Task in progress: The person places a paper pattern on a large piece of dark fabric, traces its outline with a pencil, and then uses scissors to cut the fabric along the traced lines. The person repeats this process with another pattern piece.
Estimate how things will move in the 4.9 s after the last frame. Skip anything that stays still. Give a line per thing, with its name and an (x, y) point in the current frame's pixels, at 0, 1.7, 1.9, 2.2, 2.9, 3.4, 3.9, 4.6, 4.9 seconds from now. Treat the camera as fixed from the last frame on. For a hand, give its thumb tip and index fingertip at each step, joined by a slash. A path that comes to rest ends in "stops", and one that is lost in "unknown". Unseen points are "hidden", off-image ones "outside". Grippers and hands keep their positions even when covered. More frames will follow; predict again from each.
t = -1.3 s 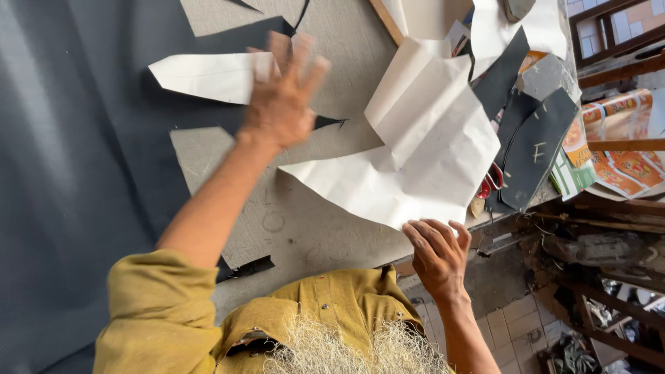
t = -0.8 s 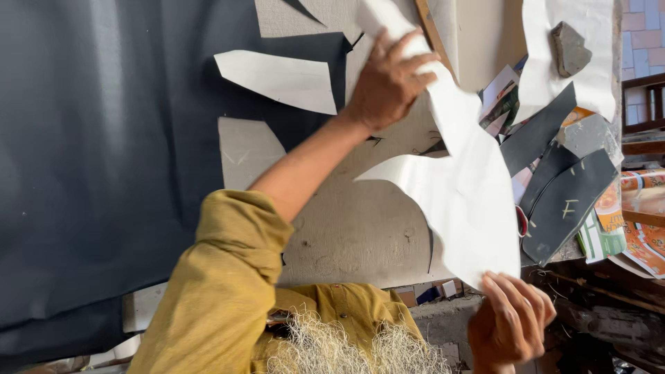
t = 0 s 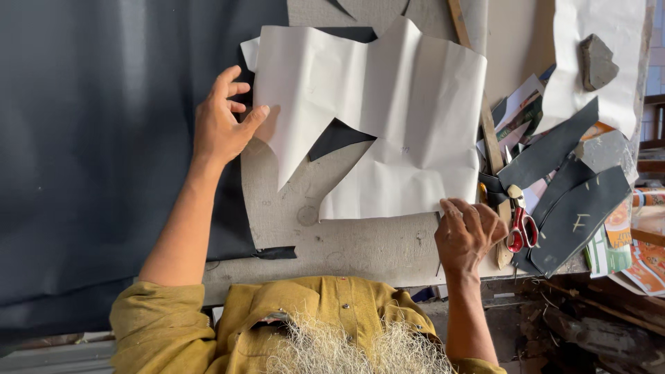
large white paper pattern: (387, 123) (386, 116) (384, 107) (375, 100) (364, 104) (374, 107) (375, 107) (363, 90) (363, 92)
small white paper pattern: (250, 53) (250, 53) (250, 53) (250, 53) (250, 53) (298, 86) (296, 85) (301, 80) (303, 81)
left hand: (268, 109)/(232, 68) (358, 6)/outside unknown
right hand: (450, 206)/(445, 203) (387, 218)/(382, 203) (375, 216)/(369, 201) (343, 216)/(354, 197) (350, 91)/(355, 63) (355, 121)/(362, 84) (349, 127)/(367, 90) (339, 113)/(357, 75) (342, 112)/(359, 78)

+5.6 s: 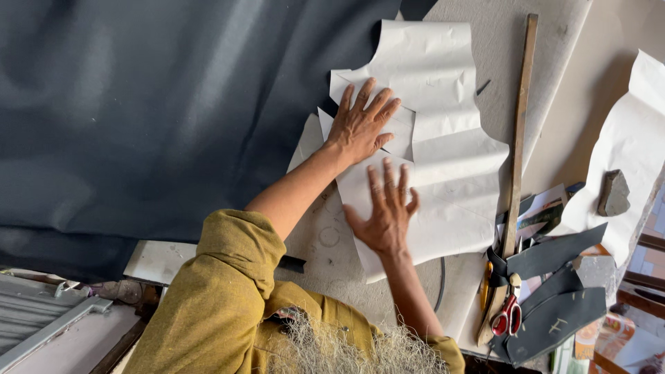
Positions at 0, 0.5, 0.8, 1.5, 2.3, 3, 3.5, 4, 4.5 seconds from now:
small white paper pattern: (374, 114) (366, 110) (366, 113) (366, 113) (365, 104) (360, 108) (359, 109) (365, 105) (365, 105)
yellow pencil: (485, 285) (485, 285) (490, 283) (508, 290) (421, 125) (384, 112) (384, 119) (386, 120) (393, 104)
left hand: (395, 134)/(400, 96) (390, 142)/(396, 108) (392, 141)/(395, 110) (385, 131)/(388, 100) (383, 136)/(385, 106) (378, 138)/(376, 109) (377, 138)/(377, 106) (378, 137)/(378, 104) (376, 135)/(379, 98)
right hand: (352, 204)/(377, 166) (373, 222)/(386, 204) (484, 303)/(487, 298) (490, 303)/(492, 304) (415, 113)/(415, 90) (371, 98)/(366, 76) (372, 114)/(370, 71) (377, 115)/(372, 73) (377, 99)/(371, 70)

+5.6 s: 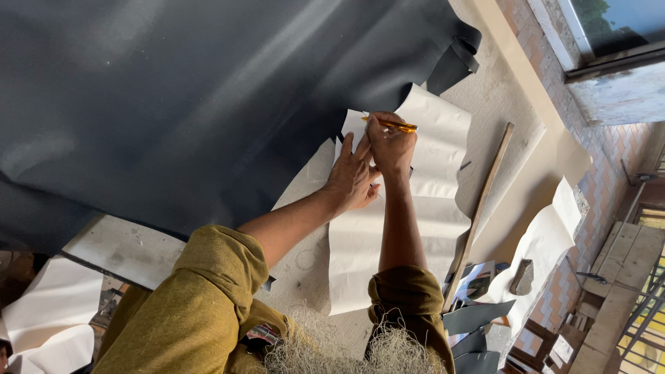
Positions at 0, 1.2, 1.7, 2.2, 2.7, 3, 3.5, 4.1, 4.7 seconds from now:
large white paper pattern: (414, 199) (414, 199) (414, 199) (414, 199) (438, 231) (518, 302) (517, 318) stops
yellow pencil: (392, 124) (378, 134) (443, 216) (414, 324) (466, 312) outside outside (405, 298) (422, 290)
left hand: (376, 188)/(384, 160) (372, 185)/(367, 173) (379, 186)/(393, 155) (376, 190)/(392, 157) (398, 171)/(411, 144) (385, 183)/(401, 157) (390, 188)/(406, 161) (387, 194)/(396, 160) (384, 197)/(394, 163)
right hand: (373, 119)/(371, 116) (361, 132)/(358, 131) (440, 192)/(442, 184) (418, 304)/(426, 315) (470, 295)/(483, 312) (512, 360)/outside (486, 368)/outside (412, 307)/(419, 286) (399, 306)/(402, 287)

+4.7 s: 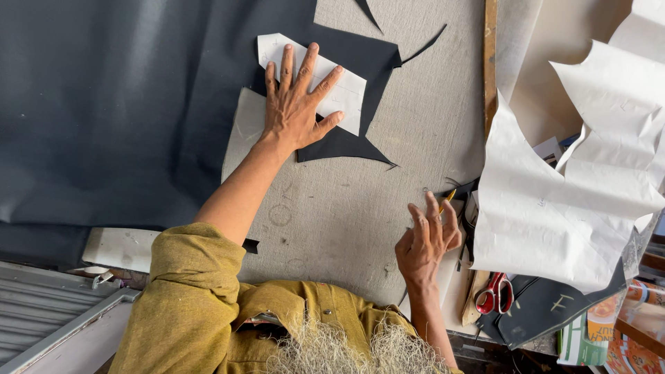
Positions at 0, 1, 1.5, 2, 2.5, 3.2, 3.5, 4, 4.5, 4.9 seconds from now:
large white paper pattern: (572, 182) (572, 182) (572, 182) (572, 182) (572, 182) (566, 199) (581, 157) stops
yellow pencil: (445, 203) (437, 218) stops
red-handled scissors: (496, 288) (496, 285) (482, 314) (373, 278) (383, 252) (389, 237) stops
left hand: (344, 116)/(339, 72) (341, 113)/(337, 69) (344, 114)/(339, 70) (344, 114)/(342, 68) (341, 120)/(338, 76) (350, 124)/(343, 76) (341, 113)/(337, 66) (340, 111)/(338, 63) (336, 103)/(342, 68) (309, 69)/(317, 60)
right hand: (419, 230)/(411, 208) (484, 302)/(501, 294) (468, 319)/(468, 330) (377, 311)/(370, 326) (358, 280)/(362, 290) (585, 251)/(588, 246) (491, 243)/(519, 248) (441, 242)/(448, 237) (359, 147)/(350, 128) (360, 149)/(353, 133)

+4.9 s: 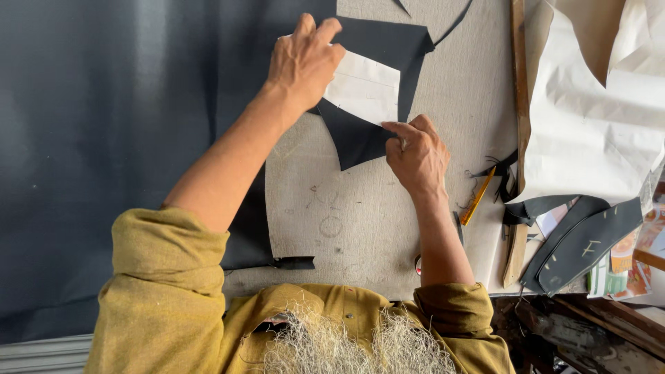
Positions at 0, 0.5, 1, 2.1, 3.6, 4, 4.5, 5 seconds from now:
pale tailor's chalk: hidden (421, 127) (405, 81) (399, 150) (392, 160) (395, 151) (365, 43) (308, 20)
left hand: (330, 63)/(336, 51) (380, 124)/(384, 78) (384, 129)/(391, 79) (383, 130)/(391, 79) (386, 122)/(388, 79) (386, 121)/(387, 77) (385, 120)/(385, 73) (386, 121)/(379, 79)
right hand: (400, 141)/(388, 125) (409, 123)/(403, 112) (408, 83)/(414, 81) (403, 153)/(407, 142) (395, 163)/(395, 129) (402, 151)/(402, 122) (373, 49)/(373, 32) (319, 25)/(314, 10)

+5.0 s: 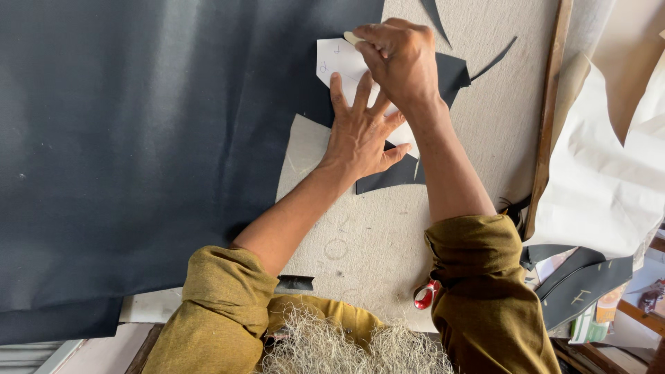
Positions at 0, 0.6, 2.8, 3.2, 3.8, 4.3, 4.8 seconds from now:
pale tailor's chalk: (352, 38) (410, 80) (408, 172) stops
right hand: (360, 43)/(359, 27) (419, 82)/(419, 74) (410, 180)/(411, 148) stops

